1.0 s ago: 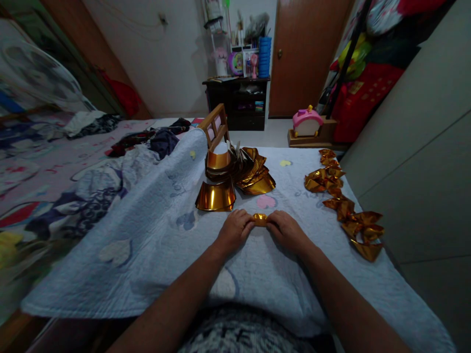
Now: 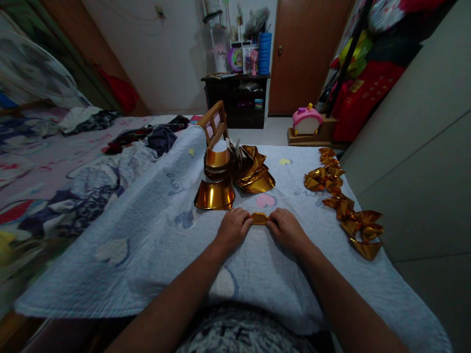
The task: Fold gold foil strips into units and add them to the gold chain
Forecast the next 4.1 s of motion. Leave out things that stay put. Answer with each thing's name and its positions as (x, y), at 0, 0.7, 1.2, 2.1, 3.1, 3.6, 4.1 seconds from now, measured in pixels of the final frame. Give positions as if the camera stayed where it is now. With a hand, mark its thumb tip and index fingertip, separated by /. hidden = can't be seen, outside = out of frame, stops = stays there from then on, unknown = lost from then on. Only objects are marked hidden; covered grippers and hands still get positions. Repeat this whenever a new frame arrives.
left hand: (252, 219)/(250, 223) (251, 219)/(250, 220) (250, 219)/(249, 221) (254, 221)/(258, 217) stops
right hand: (268, 222)/(269, 225) (268, 218)/(271, 223) (270, 219)/(271, 221) (264, 219)/(264, 221) (268, 221)/(270, 209) (278, 222)/(273, 209) (265, 224)/(262, 219)

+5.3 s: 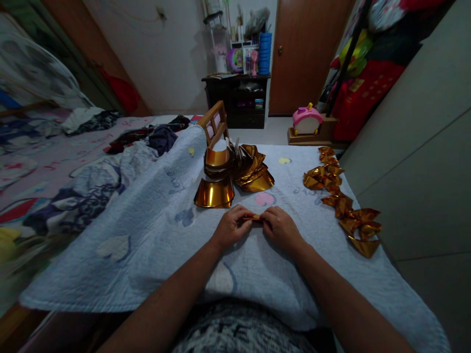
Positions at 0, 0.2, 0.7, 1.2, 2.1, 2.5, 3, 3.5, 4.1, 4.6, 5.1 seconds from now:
left hand: (251, 222)/(257, 217) (252, 222)/(255, 219) (252, 223)/(255, 208) (252, 230)/(253, 220) (250, 224)/(252, 217) (250, 223)/(253, 217) (250, 224)/(251, 219) (249, 228)/(250, 221) stops
right hand: (265, 221)/(259, 222) (265, 221)/(259, 224) (265, 223)/(266, 222) (264, 230)/(261, 227) (268, 225)/(269, 221) (269, 224)/(269, 221) (268, 227)/(266, 224) (268, 228)/(266, 225) (267, 227)/(263, 229) (267, 228)/(265, 226) (270, 228)/(268, 225)

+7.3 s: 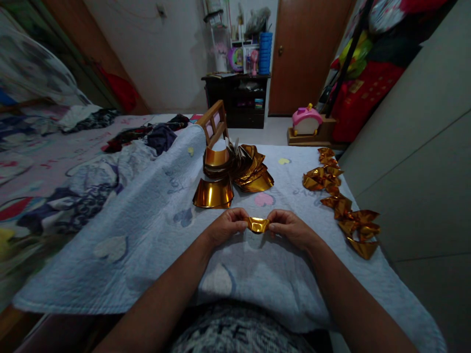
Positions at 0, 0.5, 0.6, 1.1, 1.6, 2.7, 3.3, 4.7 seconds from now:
gold foil folded unit: (258, 225) (255, 226) (256, 228) (254, 229) (257, 224) (306, 188) (326, 200) (326, 200)
left hand: (249, 227)/(247, 223) (248, 225)/(245, 223) (248, 227)/(245, 225) (250, 226)/(247, 221) (251, 230)/(250, 229) (233, 207)/(229, 191) (234, 208)/(232, 195) (225, 201)/(230, 201)
right hand: (267, 228)/(268, 226) (267, 228)/(267, 225) (267, 229)/(267, 226) (266, 229)/(267, 227) (268, 215)/(265, 215) (301, 200)/(304, 197) (304, 197)/(304, 193) (298, 197)/(301, 191)

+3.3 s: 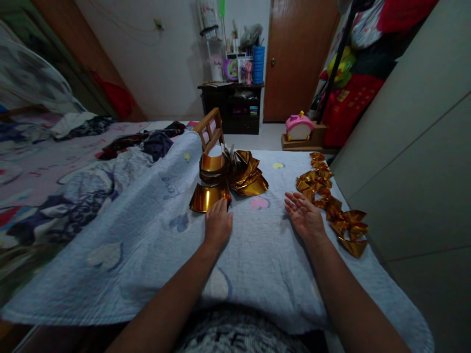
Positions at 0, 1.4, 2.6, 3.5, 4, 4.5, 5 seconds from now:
gold foil sheet with white back: (209, 199) (209, 199) (258, 226) (258, 226) (258, 225) (258, 226) (257, 219)
left hand: (230, 212)/(228, 199) (222, 206)/(226, 205) (252, 221)/(254, 212) (250, 220)/(249, 208) (250, 220)/(247, 203) (251, 222)/(250, 209) (256, 227)/(255, 215)
right hand: (297, 200)/(296, 196) (291, 200)/(294, 194) (283, 206)/(275, 204) (277, 227)/(266, 216) (270, 231)/(263, 219) (268, 236)/(265, 227) (265, 219)/(266, 222)

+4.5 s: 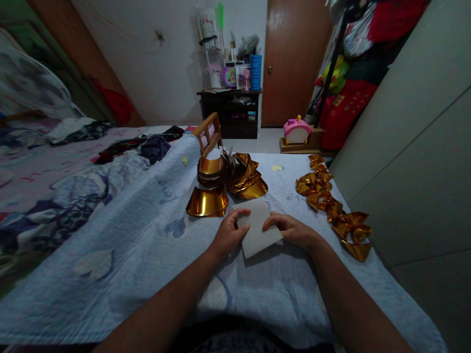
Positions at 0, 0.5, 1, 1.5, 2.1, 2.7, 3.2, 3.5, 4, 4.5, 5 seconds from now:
gold foil sheet with white back: (258, 229) (257, 223) (256, 221) (256, 220) (259, 227) (259, 228) (261, 229) stops
left hand: (250, 226)/(249, 213) (256, 231)/(255, 219) (253, 228)/(246, 205) (254, 227)/(245, 205) (249, 222)/(248, 224) (245, 231)/(249, 219) (254, 222)/(253, 223) (253, 223)/(250, 229) stops
right hand: (269, 240)/(265, 231) (265, 222)/(266, 226) (263, 220)/(269, 219) (266, 217)/(263, 210) (265, 218)/(269, 221) stops

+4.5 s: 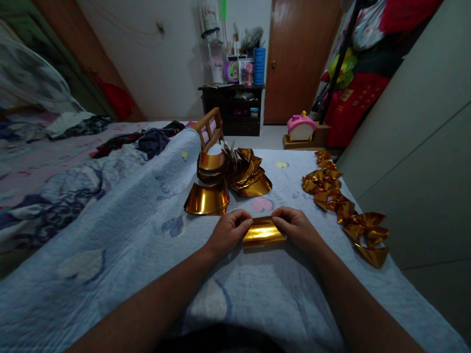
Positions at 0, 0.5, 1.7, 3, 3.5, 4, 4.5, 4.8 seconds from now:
left hand: (254, 221)/(253, 225) (253, 221)/(253, 226) (250, 222)/(251, 223) (260, 235)/(258, 227) (260, 241)/(258, 226) (255, 245)/(258, 230) stops
right hand: (272, 220)/(272, 223) (272, 219)/(272, 223) (273, 220)/(270, 223) (273, 222)/(268, 225) (261, 231)/(268, 225) (256, 237)/(266, 228) (261, 241)/(267, 226) (272, 243)/(267, 224)

